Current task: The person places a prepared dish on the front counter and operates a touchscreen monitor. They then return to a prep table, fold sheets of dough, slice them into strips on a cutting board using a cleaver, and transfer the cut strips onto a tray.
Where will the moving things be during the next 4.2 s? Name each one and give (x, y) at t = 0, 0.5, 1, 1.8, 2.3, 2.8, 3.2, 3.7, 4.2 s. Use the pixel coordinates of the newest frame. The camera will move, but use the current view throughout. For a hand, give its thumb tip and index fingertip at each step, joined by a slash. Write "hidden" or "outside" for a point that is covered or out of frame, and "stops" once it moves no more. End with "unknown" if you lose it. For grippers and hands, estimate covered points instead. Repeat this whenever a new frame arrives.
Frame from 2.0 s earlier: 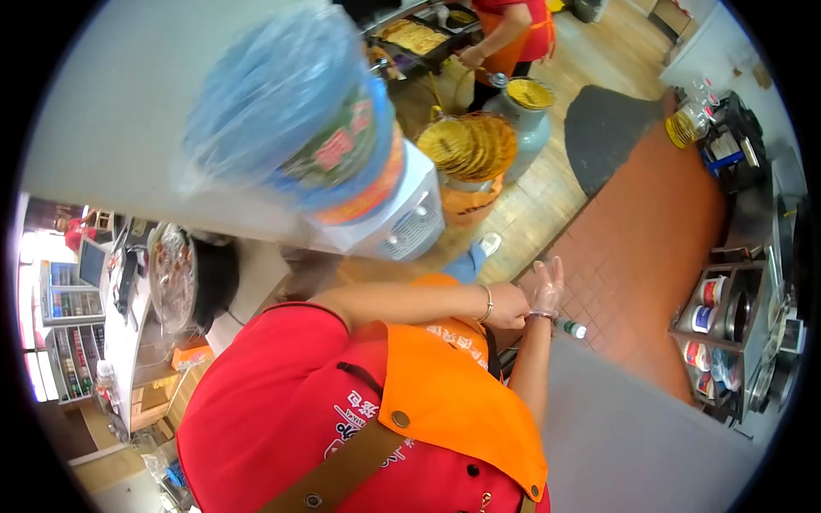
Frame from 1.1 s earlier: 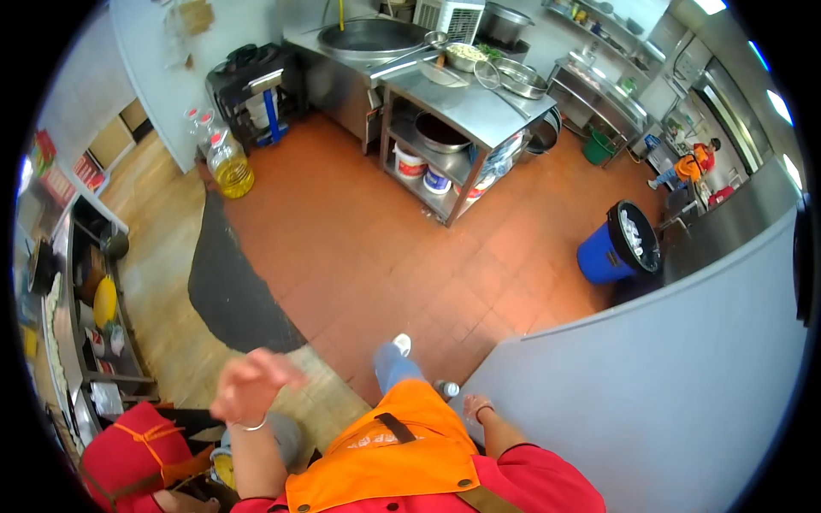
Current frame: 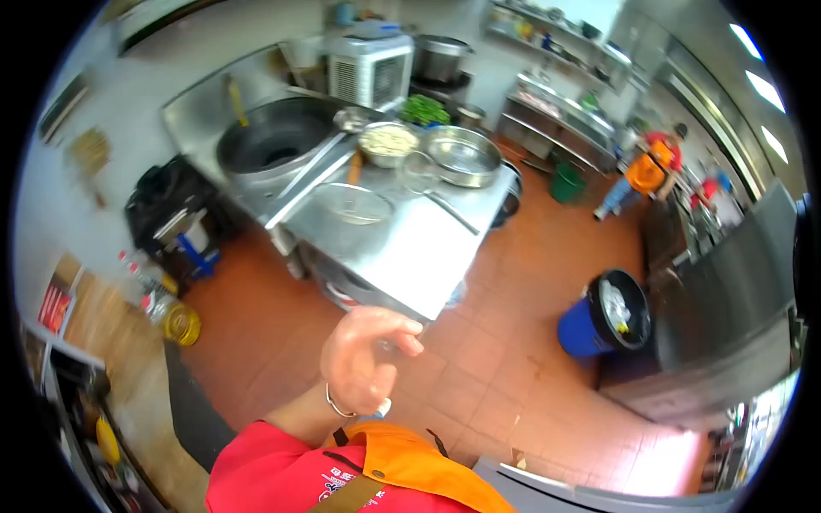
left hand: (394, 361)/(391, 316) (626, 319)/(637, 306) (655, 338)/(657, 328) (706, 341)/(706, 339) (706, 369)/(706, 362) (717, 369)/(719, 364) (724, 379)/(726, 379) (727, 386)/(728, 387) (732, 392)/(733, 391)
right hand: (481, 488)/(483, 491) (535, 437)/(535, 440) (617, 395)/(612, 399) (669, 392)/(665, 396) (676, 415)/(673, 418) (667, 427)/(663, 431) (686, 421)/(683, 425) (707, 418)/(704, 421) (708, 429)/(705, 431)

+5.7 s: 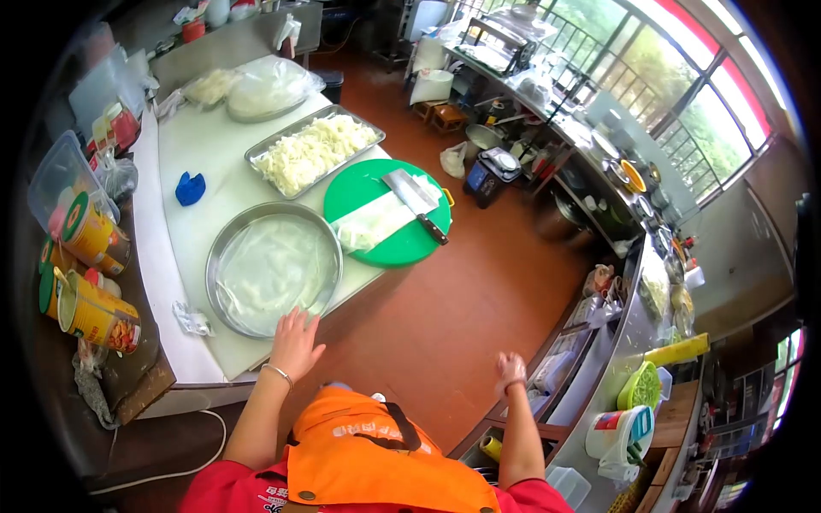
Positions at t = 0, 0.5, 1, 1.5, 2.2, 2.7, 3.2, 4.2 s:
steel cleaver with black handle: (413, 200) (413, 200) (409, 208) (440, 189) (428, 216) (429, 210) (426, 214) (417, 220)
left hand: (321, 348)/(315, 317) (352, 284)/(351, 254) (345, 290)/(349, 279) (358, 234)/(365, 207) (403, 191)/(406, 191) (410, 196)/(409, 188) (401, 201)/(402, 192) (396, 207)/(395, 200)
right hand: (493, 364)/(500, 363) (422, 260)/(429, 232) (429, 249)/(428, 228) (450, 223)/(456, 223) (445, 246)/(452, 240) (444, 239)/(455, 241) (443, 243)/(454, 245) (434, 251)/(447, 252)

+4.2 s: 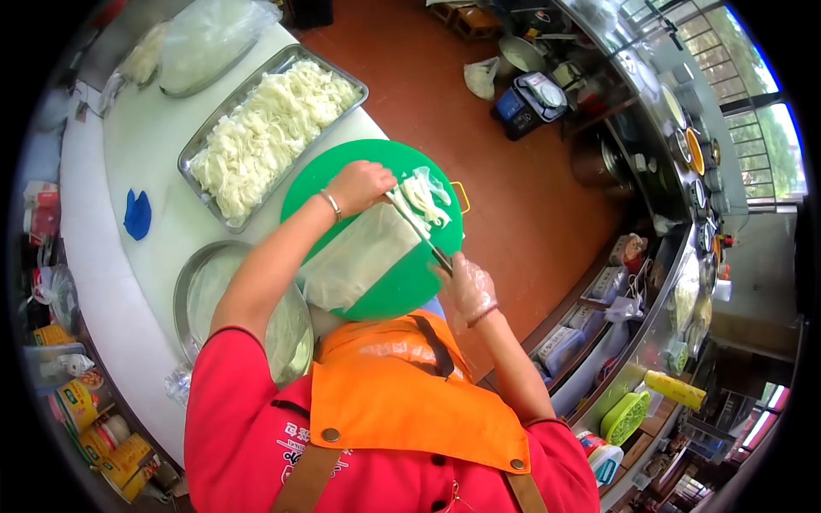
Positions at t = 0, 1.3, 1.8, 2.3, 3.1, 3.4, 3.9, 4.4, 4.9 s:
steel cleaver with black handle: (413, 224) (389, 242) (370, 217) (389, 244) (375, 226) (365, 216) (382, 229) (396, 243) (381, 238)
left hand: (385, 197)/(383, 189) (357, 217)/(357, 210) (340, 192)/(339, 190) (357, 214)/(361, 212) (348, 202)/(347, 199) (336, 197)/(335, 191) (354, 210)/(353, 203) (367, 219)/(364, 215) (358, 212)/(352, 205)
right hand: (434, 263)/(451, 260) (418, 280)/(437, 276) (401, 260)/(419, 256) (413, 275)/(431, 273) (397, 260)/(414, 260) (389, 248)/(402, 248) (405, 264)/(422, 262) (424, 279)/(435, 272) (411, 274)/(427, 268)

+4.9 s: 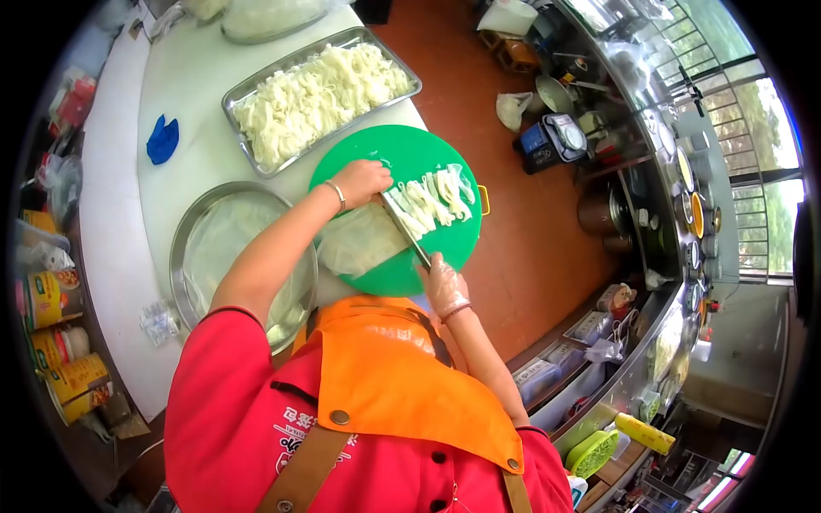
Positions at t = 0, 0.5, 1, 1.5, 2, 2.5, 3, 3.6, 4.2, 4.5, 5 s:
steel cleaver with black handle: (399, 223) (398, 224) (393, 230) (388, 232) (383, 239) (375, 242) (368, 246) (384, 231) (395, 174) (367, 162) (353, 163)
bunch of white dough strips: (431, 200) (431, 200) (431, 200) (431, 200) (431, 200) (431, 200) (431, 200) (431, 200) (416, 218) (416, 223) (420, 224)
left hand: (381, 195)/(379, 186) (372, 198)/(370, 188) (368, 207)/(366, 197) (365, 207)/(362, 192) (361, 218)/(358, 206) (354, 215)/(352, 203) (348, 228)/(344, 211) (355, 209)/(359, 178) (388, 227)/(392, 224) (384, 240)/(375, 237) (404, 220)/(402, 220)
right hand: (418, 266)/(434, 265) (420, 265)/(437, 266) (413, 273)/(429, 272) (410, 269)/(429, 269) (406, 281)/(424, 279) (402, 282)/(422, 281) (394, 284)/(412, 281) (415, 277)/(430, 275) (456, 215)/(469, 213) (433, 179)/(430, 167) (434, 207)/(443, 204)

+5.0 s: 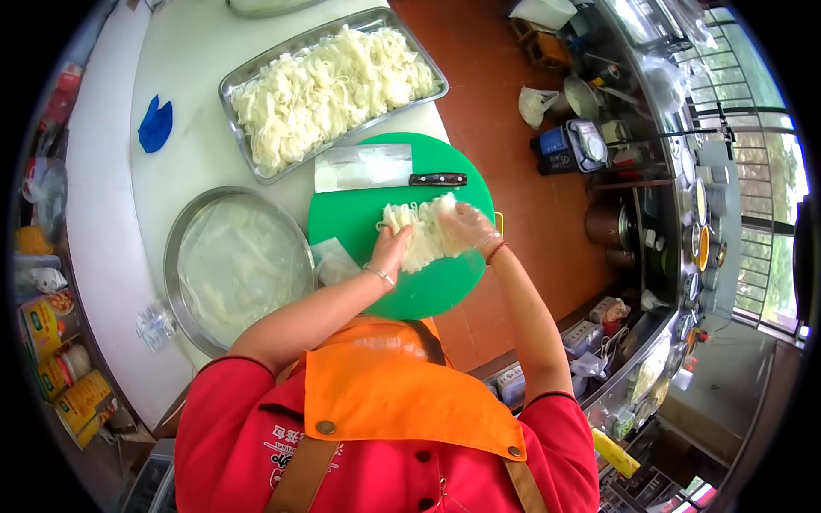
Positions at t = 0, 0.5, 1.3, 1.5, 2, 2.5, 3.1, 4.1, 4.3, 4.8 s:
steel cleaver with black handle: (372, 168) (372, 168) (372, 168) (372, 168) (372, 168) (372, 168) (372, 168) (416, 208) (417, 235) (410, 245)
folded white dough sheet: (333, 263) (333, 263) (333, 263) (333, 263) (366, 275) (355, 272) (395, 238) (397, 236) (398, 235) (390, 233)
bunch of white dough strips: (425, 231) (377, 192) hidden hidden hidden hidden hidden hidden hidden hidden
left hand: (408, 227)/(406, 224) (373, 184)/(373, 175) (414, 179)/(399, 168) (447, 218)/(439, 213) (363, 243)/(357, 230) (359, 257)/(362, 248) (388, 206)/(387, 192) (371, 237)/(372, 230) (379, 239)/(388, 230) (389, 206)/(396, 199)
right hand: (442, 215)/(450, 210) (395, 198)/(388, 175) (391, 101)/(404, 79) (436, 137)/(446, 113) (397, 262)/(402, 251) (361, 274)/(371, 266) (434, 227)/(440, 214) (439, 259)/(453, 257) (438, 284)/(451, 283) (422, 283)/(436, 280)

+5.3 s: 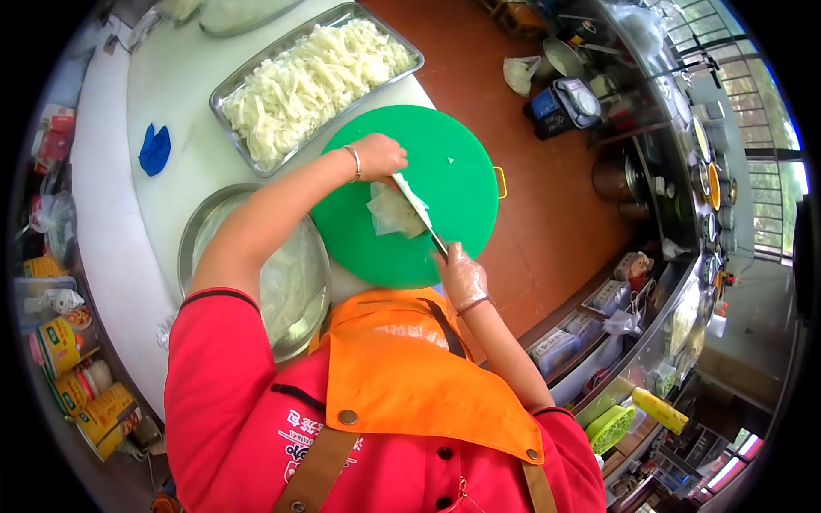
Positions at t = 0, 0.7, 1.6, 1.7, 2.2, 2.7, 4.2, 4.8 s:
steel cleaver with black handle: (414, 206) (417, 212) (394, 224) (401, 223) (459, 200) (488, 200) (436, 164) (380, 165)
left hand: (391, 184)/(390, 169) (390, 197)/(387, 174) (369, 209)/(370, 189) (375, 190)/(385, 161) (396, 180)/(383, 147) (399, 220)/(403, 191) (346, 157)/(348, 140) (387, 190)/(389, 154)
right hand: (437, 258)/(453, 254) (440, 262)/(457, 263) (421, 262)/(438, 262) (432, 265)/(447, 267) (479, 248)/(479, 263) (494, 248)/(491, 260) (463, 223)/(467, 239) (413, 222)/(417, 240)

